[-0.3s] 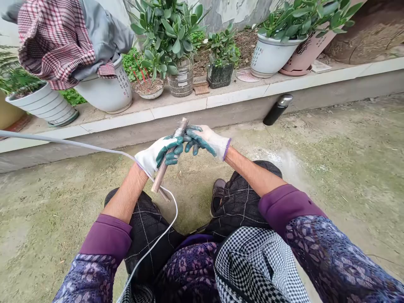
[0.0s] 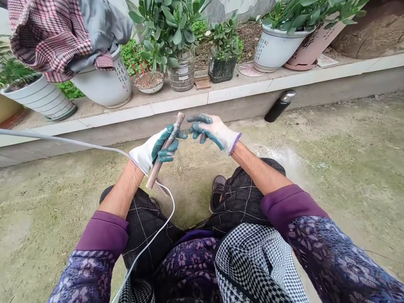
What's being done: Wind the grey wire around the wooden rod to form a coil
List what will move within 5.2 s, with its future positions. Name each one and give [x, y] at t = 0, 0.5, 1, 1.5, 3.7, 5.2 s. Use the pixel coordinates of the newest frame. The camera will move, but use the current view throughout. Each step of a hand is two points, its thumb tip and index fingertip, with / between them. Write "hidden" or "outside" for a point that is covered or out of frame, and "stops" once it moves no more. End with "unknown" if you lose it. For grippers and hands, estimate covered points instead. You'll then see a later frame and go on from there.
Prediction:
wooden rod with wire coil: [166, 150] [161, 147] [136, 138] [141, 132] hidden [145, 147]
thin grey wire: [178, 130] [181, 120] [174, 118] [170, 127] [168, 141] [159, 140]
left hand: [176, 126]/[183, 136] [175, 140]/[175, 137] [131, 110]/[145, 120] [151, 119]/[151, 115] unknown
right hand: [189, 124]/[188, 122] [189, 123]/[190, 127] [200, 128]/[197, 129] [186, 146]/[184, 143] [159, 141]/[170, 143] [176, 145]/[173, 147]

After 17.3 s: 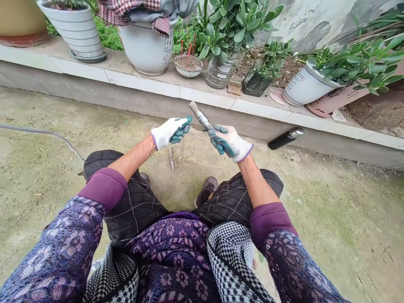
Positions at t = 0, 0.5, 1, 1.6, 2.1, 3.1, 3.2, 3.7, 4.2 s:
wooden rod with wire coil: [209, 126] [201, 140] [196, 150] [218, 117] [204, 137] [200, 107] [199, 109] [194, 115] [191, 137]
thin grey wire: [201, 120] [191, 149] [188, 148] [213, 109] [197, 133] [194, 102] [192, 107] [189, 111] [187, 136]
left hand: [194, 121]/[186, 131] [191, 139]/[190, 141] [191, 136]/[197, 133] [193, 130]/[192, 133] [190, 132]/[191, 130] [184, 125]/[192, 126] [184, 129]/[193, 129] [176, 130]/[182, 132] [182, 137]/[182, 137]

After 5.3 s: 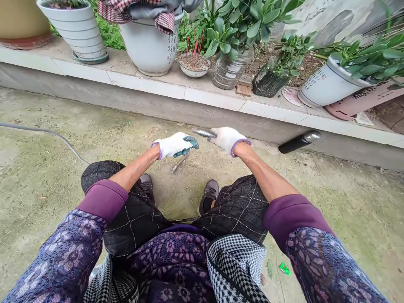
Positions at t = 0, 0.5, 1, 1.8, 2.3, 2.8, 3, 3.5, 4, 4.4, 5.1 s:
wooden rod with wire coil: [211, 135] [200, 155] [212, 127] [209, 132] [203, 157] [209, 129] [208, 144] [208, 135] [201, 154] [209, 136] [208, 139]
thin grey wire: [203, 133] [194, 155] [205, 125] [200, 131] [195, 158] [203, 126] [200, 141] [201, 135] [193, 153] [202, 135] [198, 127]
left hand: [192, 150]/[195, 150] [187, 151]/[189, 152] [194, 143]/[197, 142] [194, 144]/[198, 144] [188, 151]/[192, 152] [194, 142]/[198, 145] [192, 145]/[195, 147] [193, 146]/[197, 147] [191, 146]/[195, 146] [195, 144]/[195, 144] [194, 136]/[194, 137]
right hand: [208, 143]/[209, 140] [201, 165]/[202, 162] [209, 134]/[210, 132] [206, 139]/[208, 137] [204, 165]/[206, 164] [207, 136]/[207, 135] [204, 153]/[199, 150] [208, 142]/[209, 141] [202, 161]/[203, 160] [209, 143]/[210, 141] [200, 138]/[198, 144]

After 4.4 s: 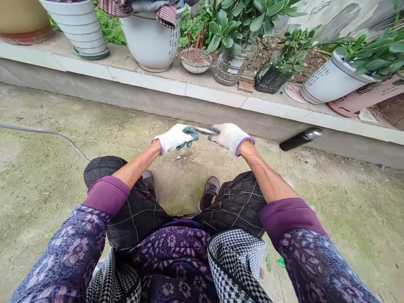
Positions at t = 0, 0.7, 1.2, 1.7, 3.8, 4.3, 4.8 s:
wooden rod with wire coil: [210, 132] [209, 135] [213, 135] [208, 140] stops
thin grey wire: [203, 130] [200, 123] [204, 120] [197, 129] [205, 140] stops
left hand: [196, 140]/[196, 140] [195, 132]/[195, 133] [203, 128]/[205, 124] [197, 134]/[197, 135] unknown
right hand: [210, 139]/[211, 137] [201, 134]/[199, 139] [207, 129]/[202, 137] [195, 140]/[197, 140] [207, 142]/[211, 143] [209, 145]/[208, 150] [205, 146]/[212, 147]

